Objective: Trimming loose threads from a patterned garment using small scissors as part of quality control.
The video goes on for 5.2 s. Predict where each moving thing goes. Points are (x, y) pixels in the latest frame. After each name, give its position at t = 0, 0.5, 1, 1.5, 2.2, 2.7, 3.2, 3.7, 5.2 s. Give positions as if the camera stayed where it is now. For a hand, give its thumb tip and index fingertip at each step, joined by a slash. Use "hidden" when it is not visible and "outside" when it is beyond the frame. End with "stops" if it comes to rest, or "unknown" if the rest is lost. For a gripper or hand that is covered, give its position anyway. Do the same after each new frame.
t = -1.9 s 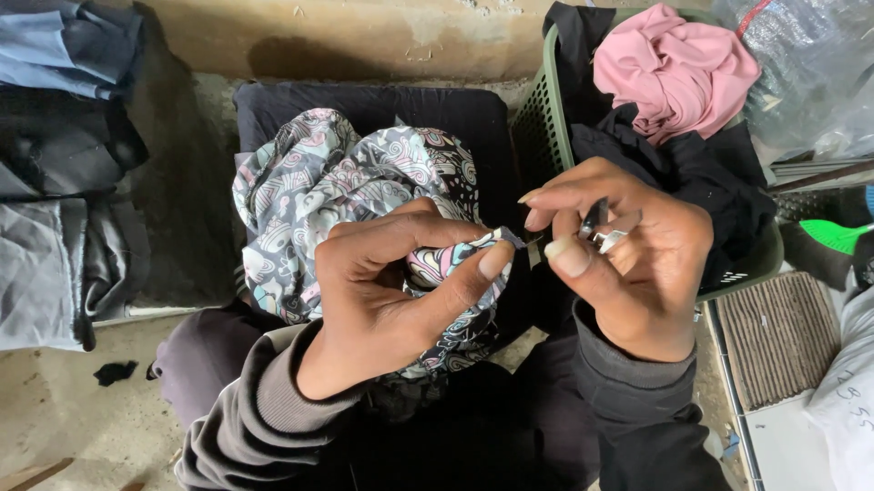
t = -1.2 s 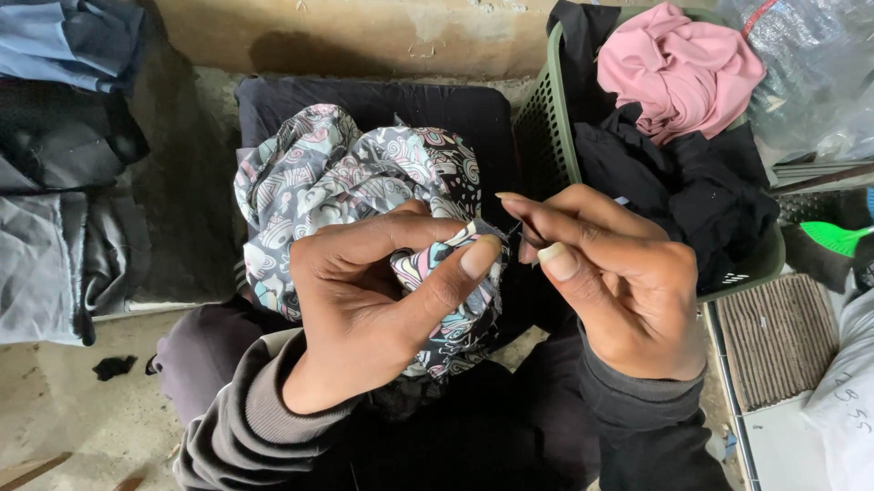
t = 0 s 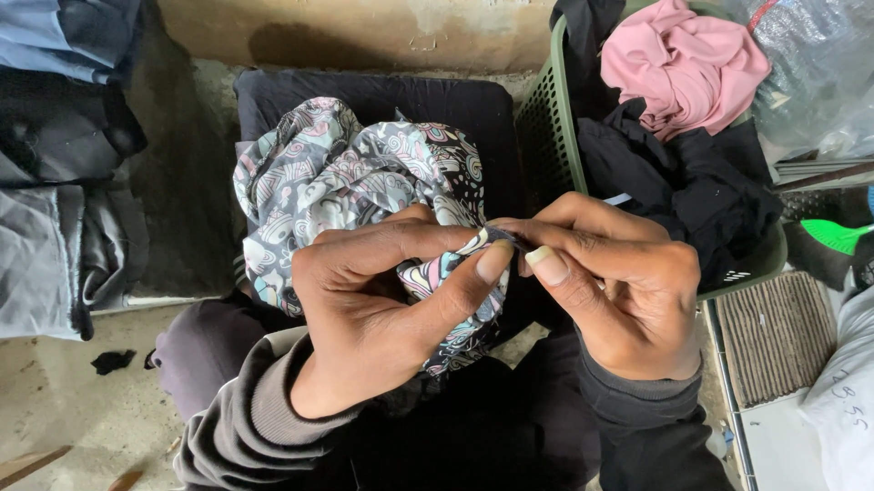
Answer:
left hand: (494, 248)/(485, 243) (495, 254)/(485, 245) (497, 249)/(484, 245) (495, 250)/(486, 245) (493, 248)/(480, 245) (501, 250)/(490, 245) (501, 254)/(495, 248) (505, 253)/(499, 251) (514, 265)/(509, 253)

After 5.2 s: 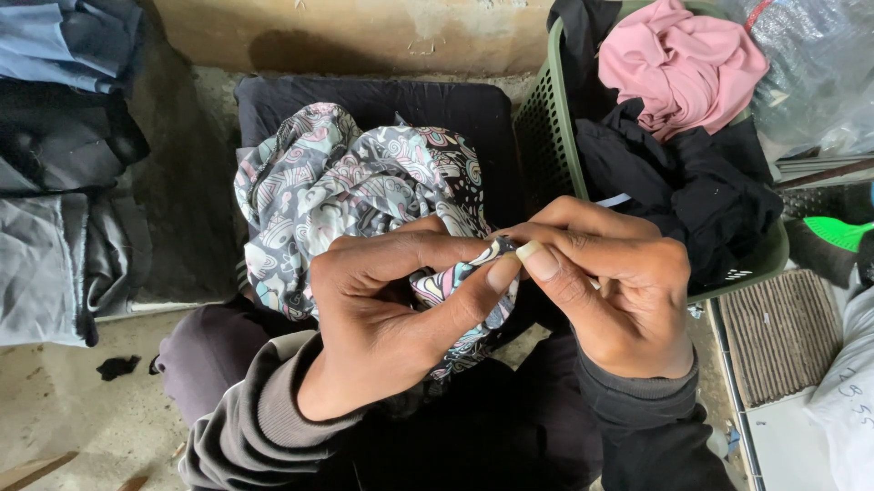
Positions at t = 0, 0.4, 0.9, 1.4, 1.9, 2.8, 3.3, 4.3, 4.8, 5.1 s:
patterned garment: (366, 203) (366, 203) (368, 202) (370, 203) (369, 202) (371, 204) (372, 202) (366, 220) stops
small black thread snips: hidden (521, 246) (577, 255) (613, 294) (621, 332) (639, 306) (651, 253) (581, 283) (518, 300) (518, 306)
left hand: (507, 266)/(503, 254) (507, 264)/(503, 252) (512, 276)/(509, 250) (497, 294)/(518, 277) (499, 309)/(514, 282) (507, 289)/(521, 266) (503, 276)/(506, 249) (456, 308)/(466, 291) (466, 286)/(450, 309) (472, 301)/(450, 328)
right hand: (527, 247)/(504, 240) (538, 251)/(504, 230) (557, 273)/(536, 218) (517, 307)/(548, 251) (531, 331)/(552, 288) (542, 288)/(558, 269) (584, 225)/(592, 228) (610, 311)/(552, 287) (527, 314)/(516, 270) (531, 316)/(520, 277)

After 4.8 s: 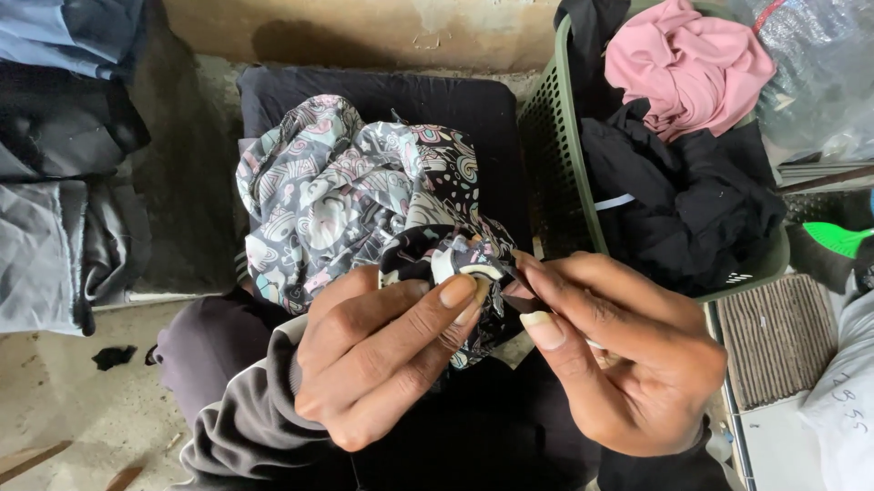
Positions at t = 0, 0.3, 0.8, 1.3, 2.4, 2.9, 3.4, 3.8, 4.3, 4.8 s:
left hand: (477, 284)/(461, 307) (483, 299)/(460, 326) (480, 307)/(470, 316) (483, 308)/(472, 317) (479, 313)/(473, 319) (479, 311)/(474, 317) (482, 314)/(475, 320) (482, 314)/(475, 320) (480, 312)/(477, 320) (487, 311)/(475, 329)
right hand: (539, 314)/(529, 270) (543, 317)/(532, 276) (545, 318)/(531, 282) (541, 314)/(526, 281) (537, 316)/(518, 286) (532, 311)/(514, 287) (533, 303)/(514, 285) (533, 312)/(514, 279) stops

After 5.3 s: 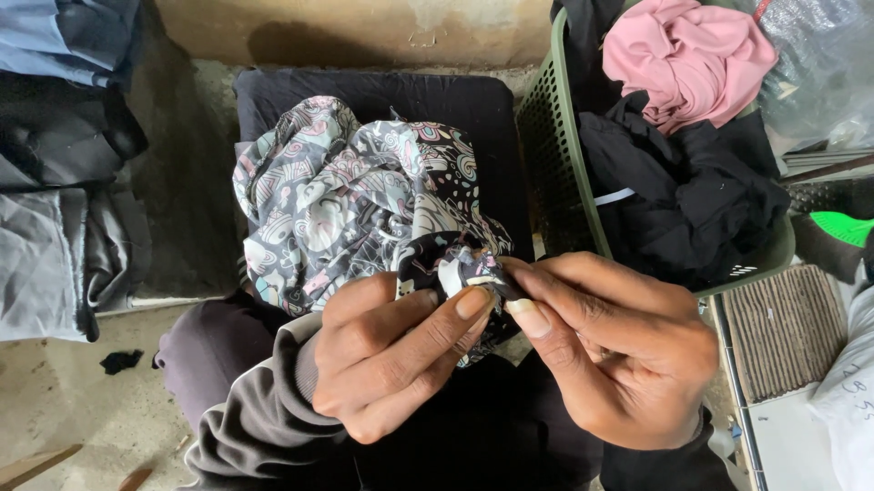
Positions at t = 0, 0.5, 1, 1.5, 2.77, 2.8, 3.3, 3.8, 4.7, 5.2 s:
patterned garment: (369, 220) (368, 219) (370, 221) (371, 220) (376, 220) (376, 220) (362, 198) (357, 192) (364, 207) (358, 192)
small black thread snips: (512, 291) (548, 283) (543, 281) (544, 278) (550, 271) (550, 270) (590, 279) (592, 293) (592, 283) (589, 279)
left hand: (478, 303)/(466, 328) (485, 293)/(470, 302) (485, 300)/(486, 314) (483, 300)/(493, 310) (503, 288)/(492, 300) (505, 287)/(492, 300) (485, 274)/(468, 260) (483, 281)/(469, 259) (459, 320)/(487, 282) (468, 267)/(443, 256)
right hand: (525, 300)/(513, 271) (561, 296)/(558, 253) (552, 290)/(551, 255) (558, 288)/(553, 259) (563, 272)/(558, 258) (565, 270)/(560, 256) (538, 289)/(550, 230) (523, 275)/(537, 260) (522, 267)/(535, 235) (511, 305)/(525, 251)

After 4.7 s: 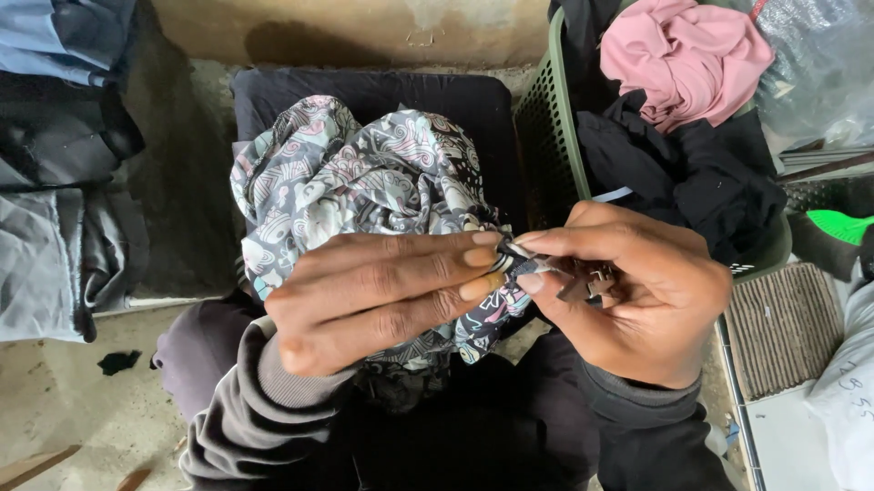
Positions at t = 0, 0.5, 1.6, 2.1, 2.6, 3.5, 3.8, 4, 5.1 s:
patterned garment: (363, 207) (357, 192) (359, 204) (353, 219) (356, 217) (402, 249) (310, 231) (326, 224) (338, 222)
small black thread snips: (590, 282) (587, 278) (614, 243) (636, 186) (673, 161) (722, 143) (657, 167) (631, 175) (565, 181)
left hand: (458, 319)/(486, 282) (467, 267)/(442, 256) (464, 212)/(477, 219) (512, 233)/(497, 164) (546, 248)/(466, 195) (416, 192)/(392, 230) (434, 165)/(433, 154) (497, 186)/(480, 164) (464, 163)/(453, 206)
right hand: (521, 266)/(533, 235) (510, 304)/(523, 250) (521, 216)/(550, 193) (545, 148)/(571, 139) (574, 119)/(592, 122) (617, 100)/(635, 114) (548, 133)/(562, 142) (522, 141)/(538, 145) (491, 187)/(508, 171)

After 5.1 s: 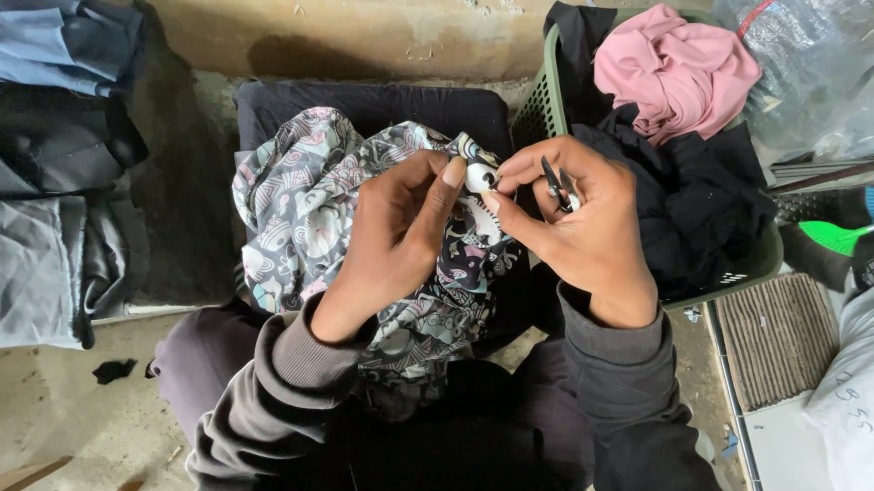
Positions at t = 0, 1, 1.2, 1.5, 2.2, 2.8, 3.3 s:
patterned garment: (341, 225) (367, 229) (373, 231) (376, 230) (365, 228) (362, 228) (353, 225)
small black thread snips: (560, 187) (586, 153) (609, 148) (637, 151) (626, 158) (575, 169) (633, 156)
left hand: (463, 169)/(453, 211) (521, 221)/(495, 195) (531, 227)/(510, 200) (532, 226)/(515, 216) (503, 243)/(455, 265) (505, 212)/(479, 193) (478, 189)/(475, 202)
right hand: (489, 193)/(505, 178) (508, 156)/(533, 173) (525, 146)/(552, 165) (543, 135)/(564, 177) (545, 145)/(587, 186) (502, 162)/(524, 183) (550, 155)/(560, 159)

